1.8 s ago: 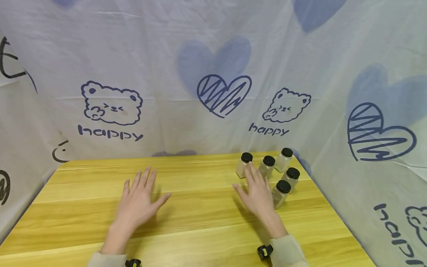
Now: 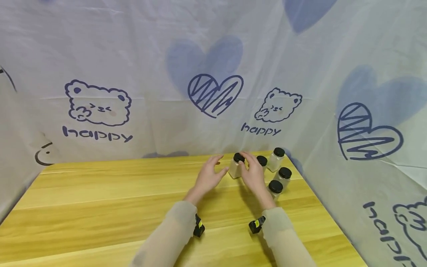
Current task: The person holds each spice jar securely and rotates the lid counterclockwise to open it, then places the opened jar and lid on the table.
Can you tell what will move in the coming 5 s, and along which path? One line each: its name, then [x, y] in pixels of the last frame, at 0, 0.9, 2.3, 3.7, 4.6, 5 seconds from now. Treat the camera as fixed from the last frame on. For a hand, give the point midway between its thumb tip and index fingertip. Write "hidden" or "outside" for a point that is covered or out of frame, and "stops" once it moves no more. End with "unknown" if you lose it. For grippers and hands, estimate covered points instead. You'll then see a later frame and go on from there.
clear spice jar: [236, 167] [232, 169] [187, 194] [180, 209] stops
black jar lid: [239, 157] [235, 159] [185, 182] [178, 196] stops
left hand: [224, 160] [230, 162] [184, 187] [175, 201] stops
right hand: [237, 155] [233, 157] [185, 181] [176, 194] stops

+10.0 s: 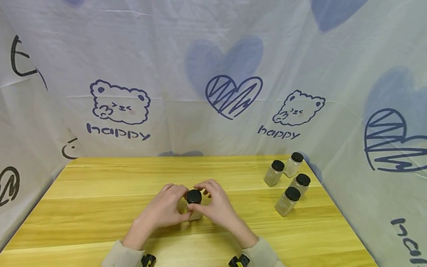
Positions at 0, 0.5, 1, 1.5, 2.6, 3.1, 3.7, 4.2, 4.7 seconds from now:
clear spice jar: [194, 209] [194, 209] [194, 209] [194, 209] [194, 208] [192, 205] [176, 203] [157, 201] [147, 196]
black jar lid: [193, 197] [194, 197] [194, 197] [194, 196] [196, 191] [202, 186] [197, 200] [169, 228] [146, 235]
left hand: [191, 202] [191, 202] [191, 202] [191, 201] [190, 202] [190, 200] [173, 198] [156, 196] [146, 191]
right hand: [191, 193] [190, 193] [190, 193] [190, 193] [193, 186] [197, 182] [194, 195] [169, 222] [146, 229]

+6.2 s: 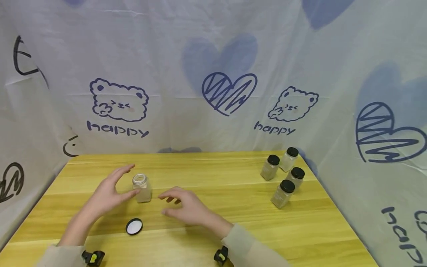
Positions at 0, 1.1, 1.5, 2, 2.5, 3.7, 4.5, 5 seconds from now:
clear spice jar: [282, 195] [282, 195] [282, 195] [282, 195] [282, 194] [253, 194] [208, 190] [196, 186]
black jar lid: [288, 186] [288, 186] [288, 186] [288, 186] [287, 185] [258, 186] [209, 178] [196, 174]
left hand: [140, 175] [206, 163] [232, 169] [259, 177] [274, 184] [252, 190] [206, 185] [194, 181]
right hand: [161, 200] [257, 172] [279, 173] [284, 177] [283, 179] [254, 181] [207, 175] [194, 170]

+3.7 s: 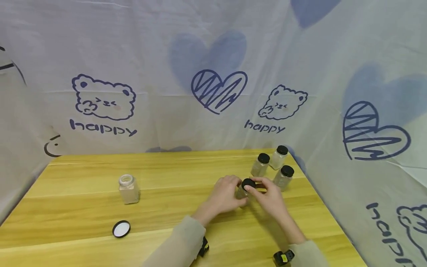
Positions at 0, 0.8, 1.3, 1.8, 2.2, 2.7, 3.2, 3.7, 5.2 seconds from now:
clear spice jar: [244, 193] [198, 190] [186, 186] stops
black jar lid: [248, 185] [199, 178] [185, 174] stops
left hand: [242, 189] [196, 184] [184, 180] stops
right hand: [244, 180] [197, 174] [184, 170] stops

